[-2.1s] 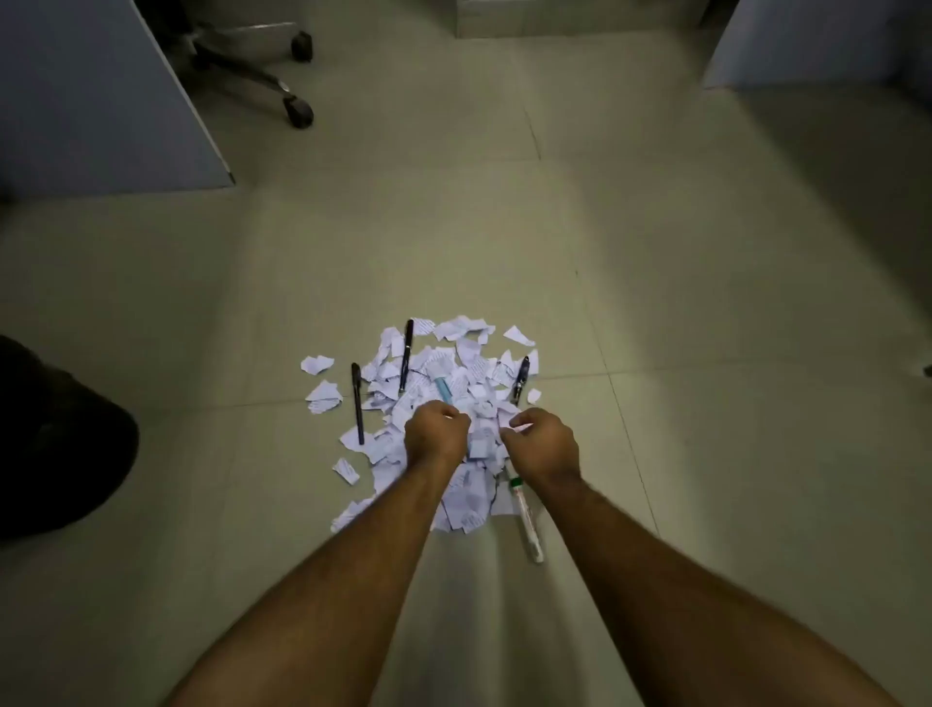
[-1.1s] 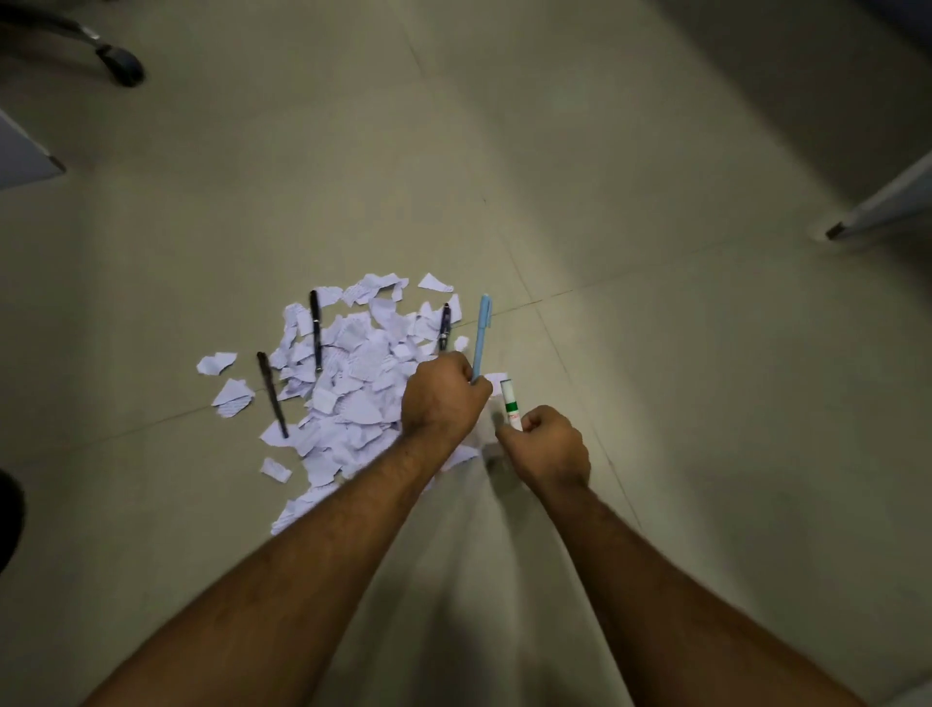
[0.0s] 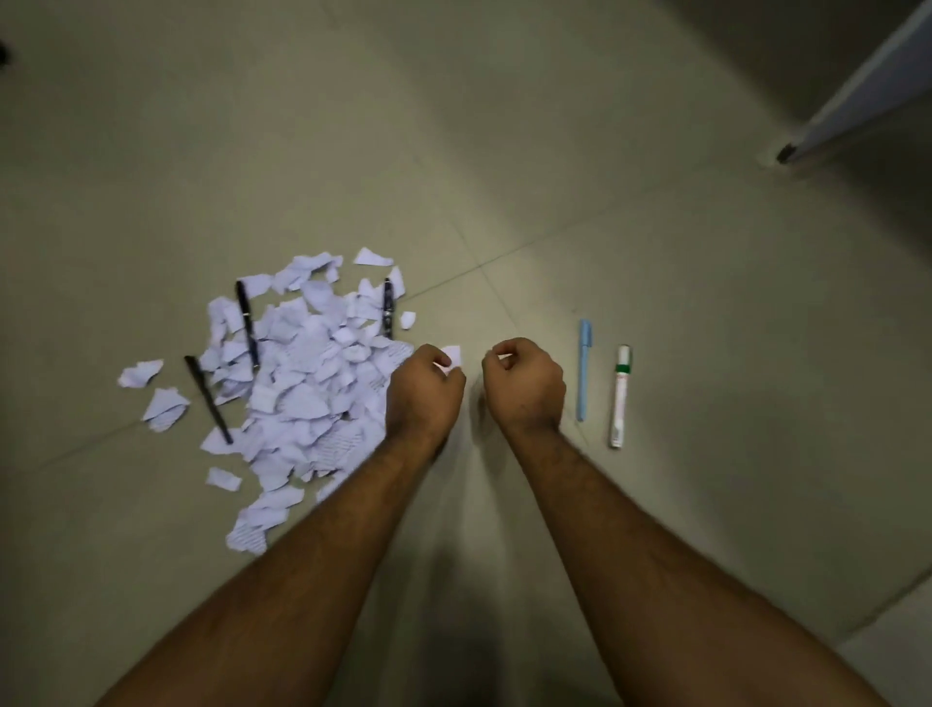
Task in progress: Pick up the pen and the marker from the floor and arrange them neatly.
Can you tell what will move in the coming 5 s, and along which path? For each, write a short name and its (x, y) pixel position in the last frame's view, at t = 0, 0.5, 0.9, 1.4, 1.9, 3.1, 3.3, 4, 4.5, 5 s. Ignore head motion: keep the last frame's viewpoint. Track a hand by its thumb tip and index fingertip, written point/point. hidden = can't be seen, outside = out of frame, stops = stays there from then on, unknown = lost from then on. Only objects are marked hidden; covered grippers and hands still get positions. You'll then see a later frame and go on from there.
dark blue patterned pen: (387, 308) (389, 302) (369, 295) (297, 319) (364, 318) (598, 373) stops
glossy black pen with metal trim: (248, 324) (248, 324) (248, 324) (252, 318) (316, 286) (578, 355) stops
slim matte black pen: (208, 398) (208, 398) (208, 398) (208, 398) (208, 398) (208, 398) (208, 398) (198, 389) (363, 310) (535, 342)
left hand: (456, 371)/(451, 368) (392, 383)/(352, 354) (369, 354)/(345, 352) (270, 348)/(256, 358) (319, 321)/(316, 331) (540, 384)/(542, 397) (439, 375)/(439, 391) (220, 416)/(205, 421) (379, 354)/(377, 361) (535, 372)/(524, 376)
right hand: (496, 355)/(496, 352) (379, 317)/(397, 322) (374, 313)/(387, 320) (298, 337)/(309, 348) (360, 320)/(364, 333) (576, 359)/(572, 360) (468, 359)/(468, 355) (276, 434)/(282, 399) (389, 368)/(398, 339) (541, 407)/(555, 376)

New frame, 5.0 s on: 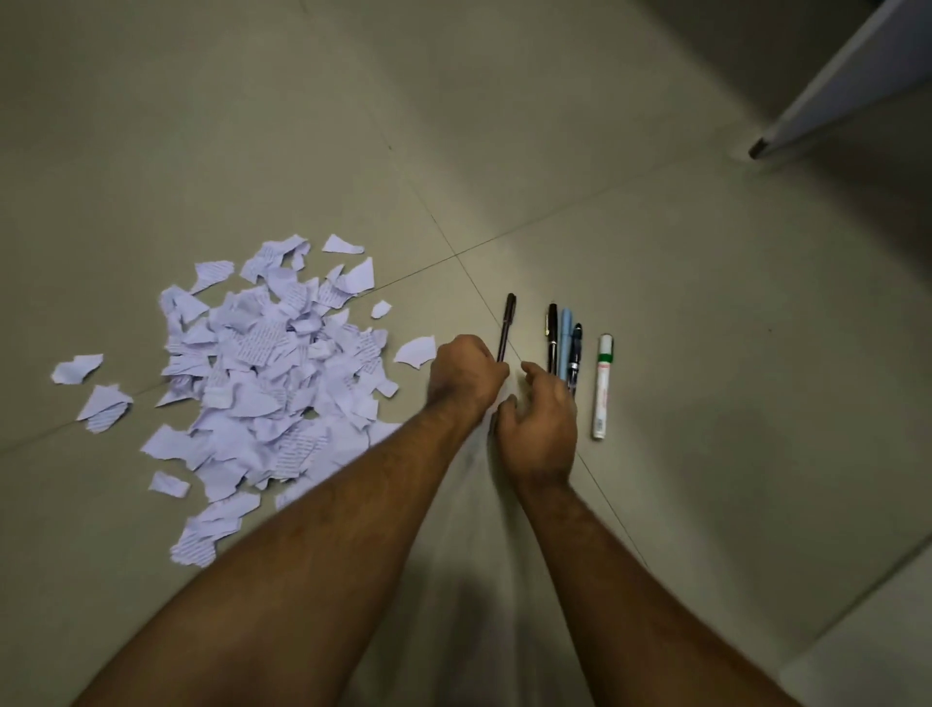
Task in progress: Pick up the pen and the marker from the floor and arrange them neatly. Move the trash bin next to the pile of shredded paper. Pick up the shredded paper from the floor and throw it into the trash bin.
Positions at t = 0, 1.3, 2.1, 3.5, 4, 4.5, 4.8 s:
slim matte black pen: (505, 329) hidden (482, 340) stops
shredded white paper: (269, 382) (269, 382) (269, 382) (269, 382) (266, 400) (244, 376) (192, 340)
left hand: (507, 362)/(495, 366) outside outside (283, 419)/(221, 398) (234, 420)/(240, 410) (167, 411)/(184, 391) (96, 362)/(116, 370)
right hand: (513, 398)/(527, 365) outside (124, 462)/(131, 384) (280, 407)/(288, 355) (289, 393)/(285, 382) (293, 350)/(289, 346) (247, 315)/(241, 308)

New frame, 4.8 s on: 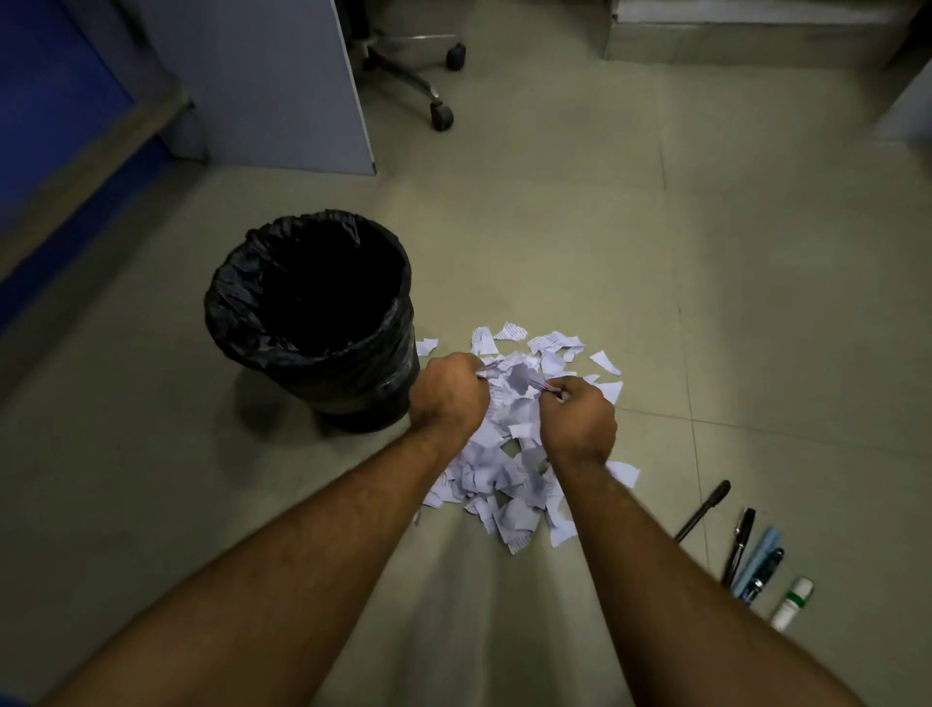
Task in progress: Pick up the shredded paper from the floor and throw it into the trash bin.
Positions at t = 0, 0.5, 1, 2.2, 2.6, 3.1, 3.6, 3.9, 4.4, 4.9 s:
shredded white paper: (515, 386) (352, 242) (305, 293) (517, 407) (506, 465) (502, 382) (367, 242) (347, 285) (520, 411) (520, 411)
left hand: (473, 373)/(473, 380) (324, 207)/(318, 254) (291, 269)/(274, 291) (492, 493)/(488, 452) (487, 465)/(484, 462) (498, 364)/(482, 385) (324, 223)/(321, 250) (300, 260)/(291, 292) (363, 255)/(380, 245) (529, 449)/(510, 398)
right hand: (553, 392)/(549, 383) (377, 247)/(379, 240) (313, 283)/(313, 280) (509, 490)/(528, 447) (530, 472)/(523, 469) (530, 379)/(536, 374) (361, 216)/(364, 232) (333, 285)/(340, 294) (406, 243)/(394, 229) (533, 443)/(556, 421)

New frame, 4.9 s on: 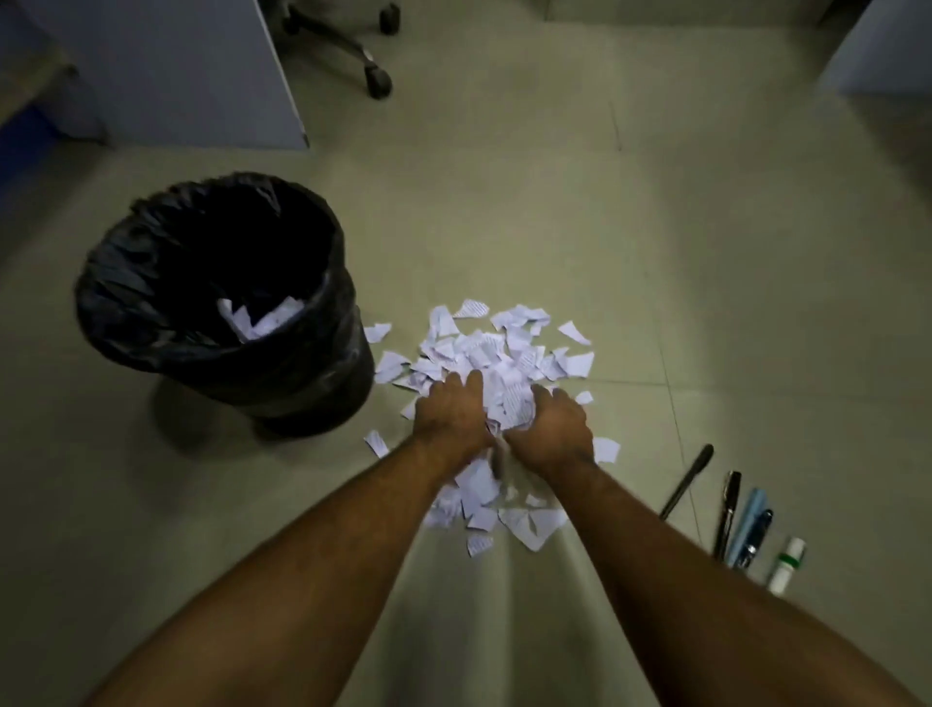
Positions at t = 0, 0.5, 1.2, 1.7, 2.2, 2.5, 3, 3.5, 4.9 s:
shredded white paper: (492, 386) (485, 412) (461, 293) (265, 236) (469, 396) (469, 396) (465, 465) (505, 477) (468, 363)
left hand: (500, 432)/(474, 378) (462, 422)/(467, 416) (430, 307)/(423, 326) (215, 243)/(213, 258) (311, 242)/(343, 228) (428, 387)/(435, 370) (455, 497)/(433, 466) (514, 561)/(508, 456) (436, 369)/(442, 376)
right hand: (503, 425)/(527, 398) (501, 426)/(495, 417) (485, 307)/(488, 328) (244, 231)/(254, 238) (365, 215)/(351, 196) (471, 352)/(471, 334) (465, 508)/(481, 480) (516, 501)/(541, 451) (467, 366)/(476, 375)

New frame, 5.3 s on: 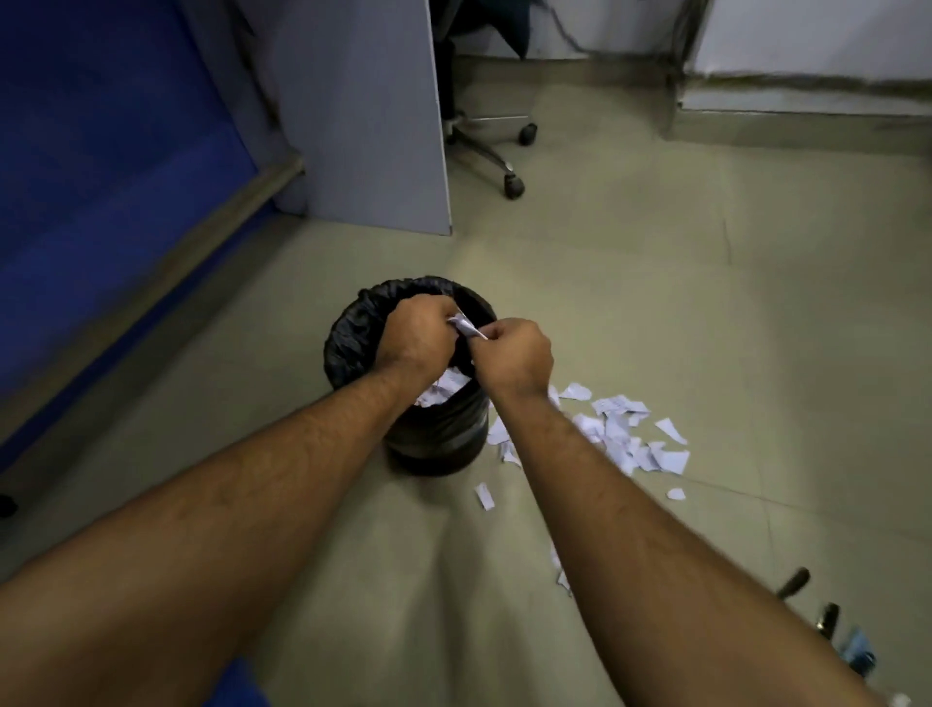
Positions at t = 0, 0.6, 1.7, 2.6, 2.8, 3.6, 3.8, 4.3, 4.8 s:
shredded white paper: (466, 327) (587, 461) (602, 547) (486, 356) (466, 366) (636, 438) (636, 438) (636, 438) (642, 427)
left hand: (445, 324)/(457, 330) (529, 346)/(534, 320) (572, 548)/(573, 544) (462, 342)/(463, 355) (452, 368)/(440, 353) (466, 394)/(472, 385) (517, 423)/(520, 419) (522, 424)/(517, 404) (570, 418)/(556, 408)
right hand: (469, 329)/(473, 342) (554, 340)/(551, 328) (596, 552)/(594, 539) (483, 347)/(487, 363) (468, 369)/(466, 362) (518, 401)/(516, 379) (552, 412)/(553, 395) (571, 492)/(602, 466) (582, 492)/(623, 462)

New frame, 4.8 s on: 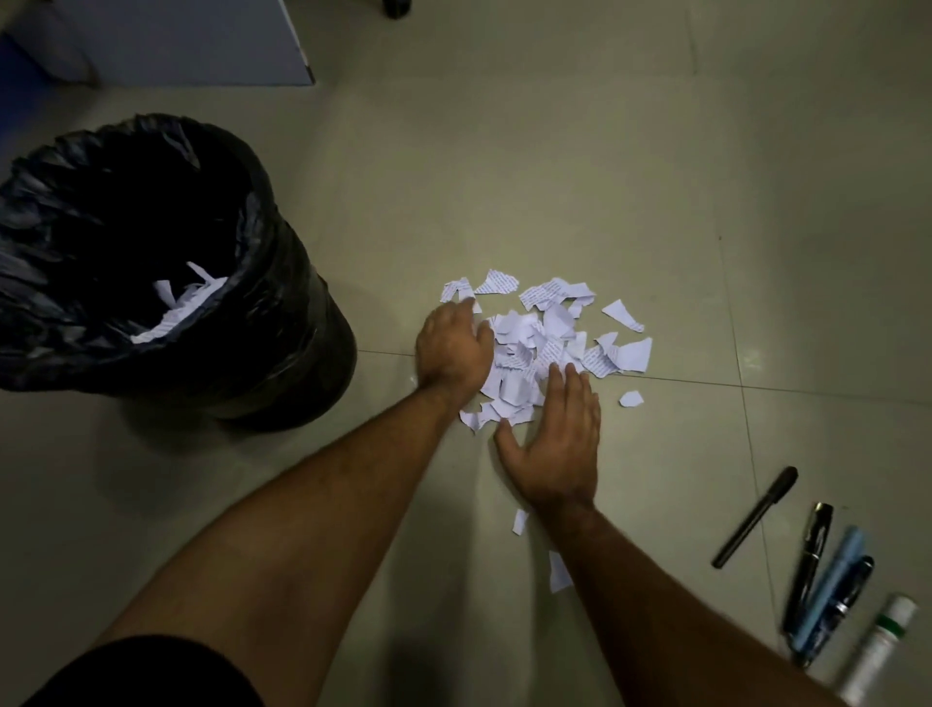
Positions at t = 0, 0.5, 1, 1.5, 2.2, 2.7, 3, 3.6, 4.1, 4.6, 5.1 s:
shredded white paper: (532, 350) (570, 304) (580, 316) (550, 331) (544, 369) (582, 538) (562, 572) outside outside outside hidden
left hand: (485, 323)/(470, 310) (530, 321)/(529, 321) (620, 344)/(620, 325) (560, 337)/(557, 338) (492, 343)/(490, 331) (541, 396)/(551, 369) (450, 373)/(439, 350) (437, 484)/(419, 447) (482, 570)/(493, 445) (480, 525)/(483, 496) (443, 447)/(446, 465)
right hand: (509, 420)/(561, 370) (516, 409)/(578, 372) (518, 404)/(568, 371) (518, 412)/(562, 375) (531, 410)/(554, 379) (567, 417)/(594, 384) (539, 386)/(556, 338) (537, 576)/(573, 526) (513, 541)/(555, 456) (512, 527)/(508, 511) (524, 453)/(515, 460)

